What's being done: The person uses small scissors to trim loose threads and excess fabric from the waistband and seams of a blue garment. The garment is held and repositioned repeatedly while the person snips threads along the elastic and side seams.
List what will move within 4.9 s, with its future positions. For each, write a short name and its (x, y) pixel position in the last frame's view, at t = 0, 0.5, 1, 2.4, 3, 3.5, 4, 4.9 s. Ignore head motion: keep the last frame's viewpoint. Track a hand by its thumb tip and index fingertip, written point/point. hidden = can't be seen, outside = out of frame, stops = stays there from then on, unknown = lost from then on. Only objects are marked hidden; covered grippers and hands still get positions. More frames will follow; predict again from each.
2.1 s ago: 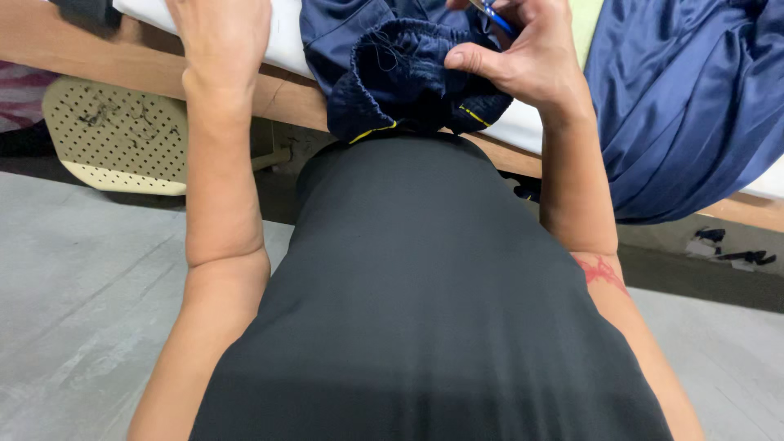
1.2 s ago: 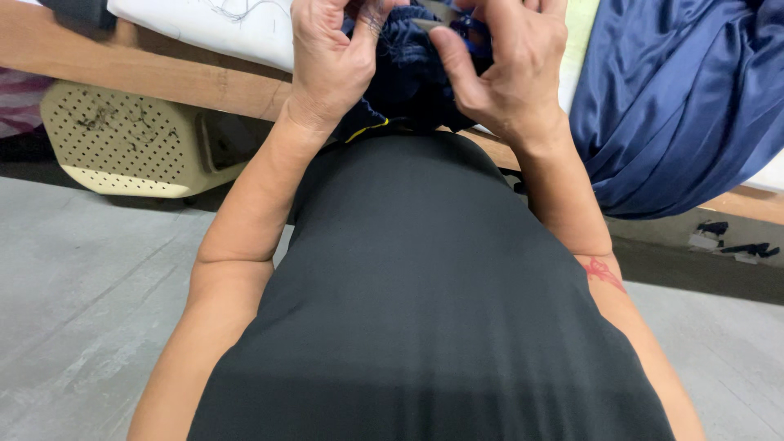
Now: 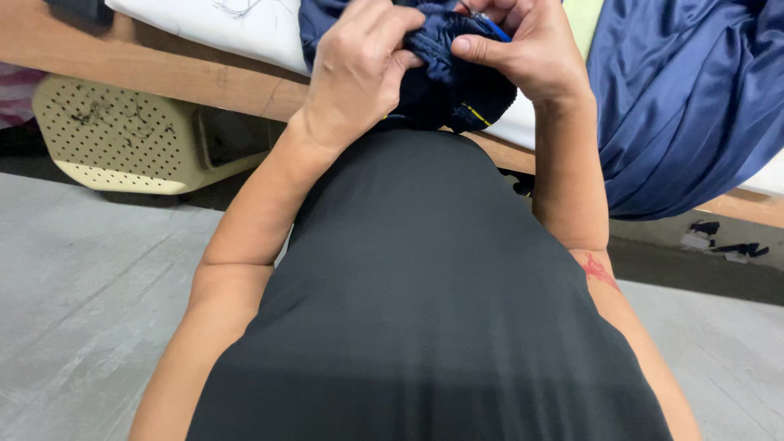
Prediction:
navy pants with yellow piping: (435, 67) (441, 63) (425, 72) (421, 69) (442, 67) (438, 67) (411, 61) (478, 64)
blue-handled thread snips: (488, 23) (515, 29) (465, 50) (509, 21) (524, 31) (529, 29) (534, 28) (560, 38)
left hand: (409, 56)/(413, 27) (417, 38)/(409, 48) (422, 23)/(417, 36) (415, 20)/(414, 13) (423, 42)/(441, 18) (423, 39)/(430, 21) (365, 7)/outside (464, 57)/(472, 42)
right hand: (449, 47)/(463, 11) (488, 33)/(504, 21) (454, 54)/(484, 58) (485, 39)/(491, 23) (481, 18)/(488, 11) unknown

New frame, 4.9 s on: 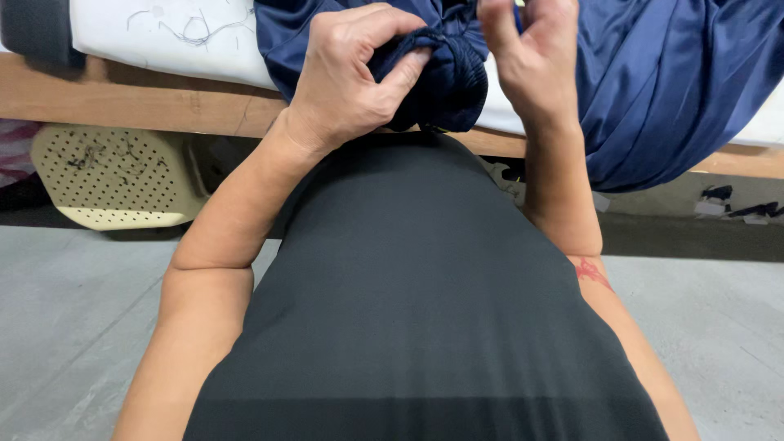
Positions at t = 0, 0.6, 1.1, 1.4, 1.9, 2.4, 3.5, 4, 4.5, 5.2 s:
navy pants with yellow piping: (435, 55) (431, 65) (433, 71) (431, 75) (425, 87) (426, 78) (426, 55) (436, 35) (431, 42) (413, 13)
blue-handled thread snips: (517, 17) (459, 46) (461, 46) (462, 47) (462, 54) (462, 58) (465, 61) (462, 64) (499, 36) (494, 34)
left hand: (420, 50)/(425, 34) (417, 55)/(418, 42) (423, 59)/(422, 49) (426, 64)/(424, 50) (415, 73)/(416, 54) (408, 58)/(409, 40) (393, 37)/(408, 9) (401, 39)/(418, 10) (391, 42)/(413, 13) (411, 59)/(411, 26)
right hand: outside/(475, 3) (461, 44)/(471, 58) (463, 50)/(474, 58) (466, 42)/(479, 58) (445, 63)/(474, 56) (458, 65)/(480, 63) (466, 60)/(482, 72) (462, 60)/(478, 75) (485, 49)/(499, 45) (485, 39)/(493, 30)

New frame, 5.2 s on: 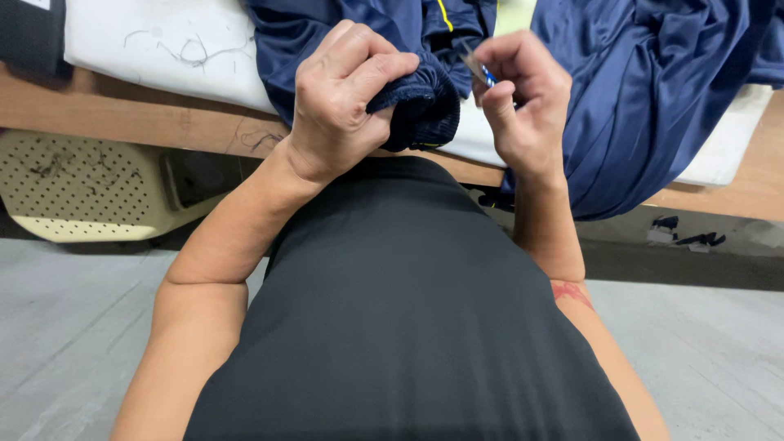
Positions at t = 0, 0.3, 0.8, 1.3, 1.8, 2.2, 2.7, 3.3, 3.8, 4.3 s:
navy pants with yellow piping: (410, 49) (413, 46) (407, 41) (397, 42) outside outside (397, 9) (427, 18) (459, 53) (474, 47)
blue-handled thread snips: (483, 74) (461, 99) (456, 90) (445, 148) outside (446, 73) (465, 44) (495, 44) (568, 26) (535, 28)
left hand: (405, 90)/(409, 61) (416, 92)/(411, 63) (418, 94)/(410, 67) (411, 150)/(413, 119) (402, 45)/(407, 6) (424, 69)/(406, 22) (406, 56)/(408, 27) (430, 88)/(419, 46) (418, 66)/(405, 8) (486, 61)/(494, 23)
right hand: (475, 77)/(481, 69) (458, 95)/(465, 100) (453, 92)/(457, 102) (418, 143)/(430, 144) outside (443, 63)/(451, 78) (429, 77)/(439, 39) (449, 93)/(467, 10) (538, 83)/(552, 21) (511, 76)/(516, 36)

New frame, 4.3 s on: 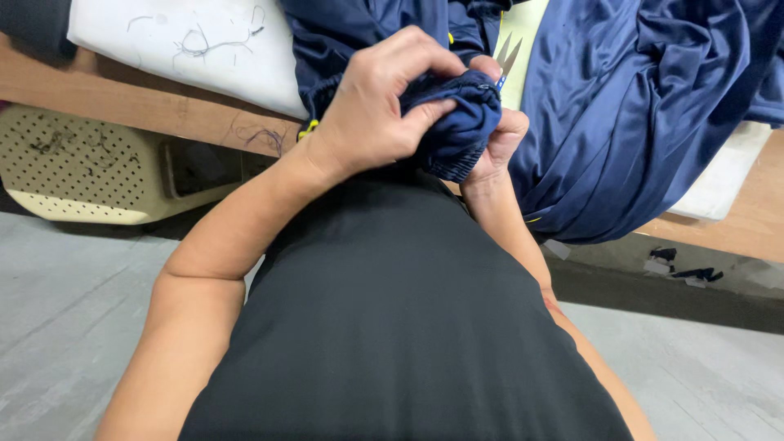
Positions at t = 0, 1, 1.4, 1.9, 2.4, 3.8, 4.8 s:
navy pants with yellow piping: (441, 86) (425, 55) (434, 64) (430, 57) (427, 48) (415, 31) (388, 75)
blue-handled thread snips: (503, 71) (468, 89) (489, 86) (470, 89) (454, 74) outside (545, 63)
left hand: (446, 103)/(452, 70) (427, 89)/(435, 72) (430, 93)/(429, 68) (416, 86)/(415, 70) (403, 75)/(413, 65) (336, 90)/(325, 27) (270, 80)/(272, 64)
right hand: (480, 113)/(487, 76) (456, 89)/(475, 87) (448, 86)/(467, 74) (463, 85)/(477, 94) (454, 63)/(462, 80) outside (527, 51)/(508, 61)

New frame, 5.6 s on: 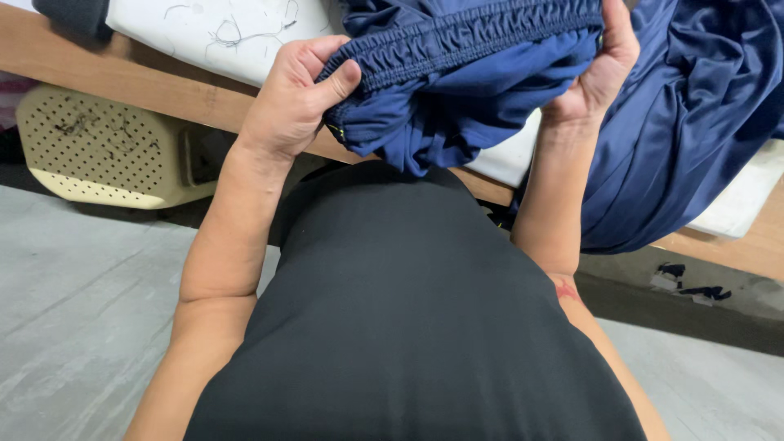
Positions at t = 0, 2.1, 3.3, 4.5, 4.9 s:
navy pants with yellow piping: (453, 74) (446, 83) (426, 89) (420, 92) (450, 101)
blue-handled thread snips: hidden (553, 54) (489, 51) (516, 98) (507, 91)
right hand: outside (539, 60)/(528, 36) (492, 66)/(518, 45) (494, 86)/(494, 87) (477, 90)/(471, 80)

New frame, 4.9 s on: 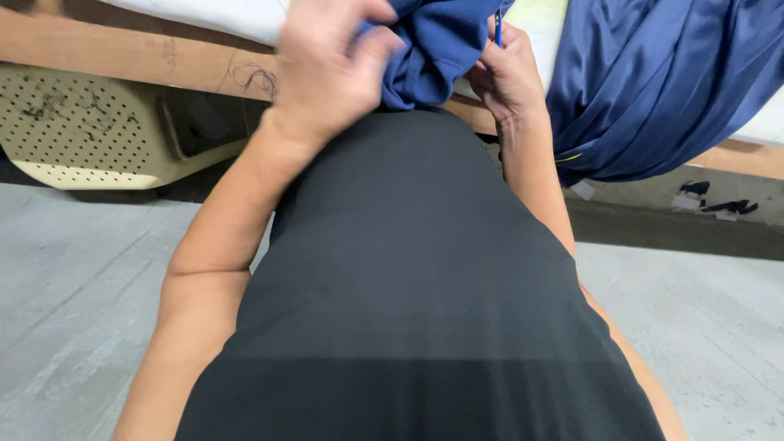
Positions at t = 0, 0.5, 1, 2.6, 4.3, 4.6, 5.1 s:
navy pants with yellow piping: (435, 47) (444, 45) (412, 43) outside outside outside (429, 32)
blue-handled thread snips: (499, 27) (500, 24) (518, 35) outside hidden (492, 43) outside
left hand: (377, 40)/(356, 33) (418, 73)/(404, 72) (356, 25)/(358, 5) outside unknown
right hand: (464, 30)/(456, 19) (480, 28)/(472, 32) (468, 69)/(484, 35) outside outside (458, 50)/(487, 11) (516, 34)/(518, 8)

